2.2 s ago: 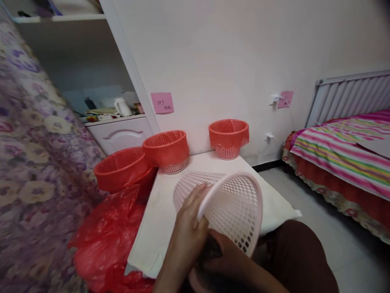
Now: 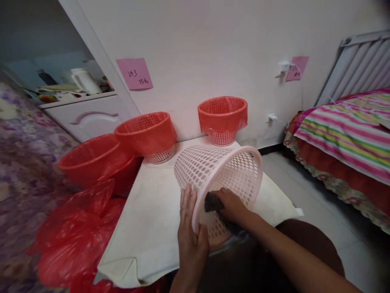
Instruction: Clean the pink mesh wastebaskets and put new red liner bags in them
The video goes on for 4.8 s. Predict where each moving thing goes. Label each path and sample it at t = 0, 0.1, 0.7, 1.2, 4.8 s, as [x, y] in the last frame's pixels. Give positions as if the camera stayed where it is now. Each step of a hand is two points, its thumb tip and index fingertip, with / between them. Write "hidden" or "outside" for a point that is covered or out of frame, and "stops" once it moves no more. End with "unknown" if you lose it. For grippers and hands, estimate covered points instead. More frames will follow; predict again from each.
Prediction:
pink mesh wastebasket: [218, 186] [218, 188] [208, 188] [208, 194] [223, 198]
dark gray cleaning cloth: [213, 203] [217, 199] [207, 222] [237, 184] hidden
left hand: [197, 223]/[194, 192] [193, 224]/[193, 191] [193, 224]/[194, 190] [196, 220]/[192, 193] [212, 244]/[232, 201]
right hand: [223, 209]/[211, 196] [228, 202]/[216, 190] [208, 239]/[198, 225] [247, 195]/[235, 179] unknown

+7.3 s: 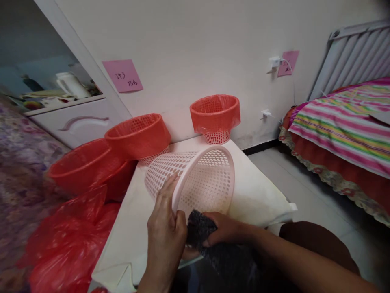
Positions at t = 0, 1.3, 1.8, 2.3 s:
pink mesh wastebasket: [192, 187] [215, 203] [216, 199] [206, 192]
dark gray cleaning cloth: [200, 229] hidden hidden [201, 218]
left hand: [177, 209]/[179, 177] [206, 251]/[210, 220] [209, 239]/[212, 213] [185, 225]/[196, 187]

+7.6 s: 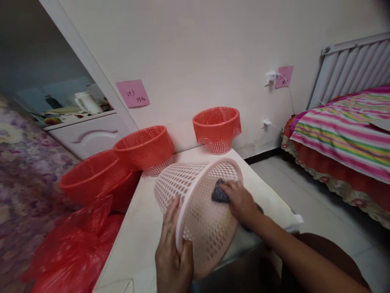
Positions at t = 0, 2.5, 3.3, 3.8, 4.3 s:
pink mesh wastebasket: [198, 205] [214, 211] [215, 206] [196, 198] [199, 197]
dark gray cleaning cloth: [221, 192] [218, 240] [223, 205] [225, 188] [207, 243]
left hand: [184, 234]/[180, 204] [195, 248]/[213, 206] [201, 241]/[219, 200] [183, 219]/[193, 180] [186, 217]/[194, 183]
right hand: [232, 203]/[219, 190] [195, 216]/[188, 207] unknown

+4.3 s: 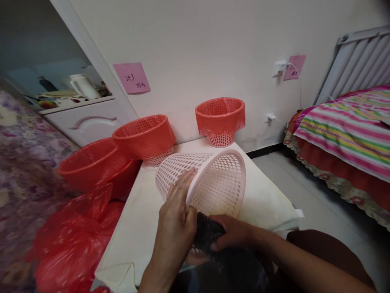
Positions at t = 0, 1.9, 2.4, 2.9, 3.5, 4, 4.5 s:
pink mesh wastebasket: [202, 187] [226, 208] [230, 200] [208, 196] [208, 190] [210, 192] [215, 183]
dark gray cleaning cloth: [207, 232] hidden hidden [203, 216] [215, 218] [229, 190] [220, 217]
left hand: [188, 206]/[198, 173] [201, 244]/[216, 205] [225, 245]/[243, 215] [191, 223]/[201, 185] [197, 213]/[199, 190] [204, 219]/[198, 191] [205, 223]/[199, 193]

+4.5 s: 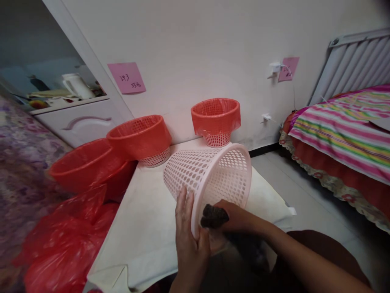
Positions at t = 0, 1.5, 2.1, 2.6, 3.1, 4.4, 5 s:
pink mesh wastebasket: [207, 184] [200, 190] [212, 216] [214, 203] [209, 211] [216, 192] [210, 197]
dark gray cleaning cloth: [214, 217] [203, 204] [214, 199] [217, 194] [220, 189] [220, 216] [223, 177]
left hand: [197, 223]/[190, 194] [190, 234]/[180, 206] [180, 246]/[196, 204] [208, 254]/[223, 217] [190, 247]/[208, 204] [200, 231]/[195, 202] [190, 221]/[196, 187]
right hand: [220, 229]/[212, 216] [206, 209]/[199, 198] [210, 190]/[202, 178] unknown

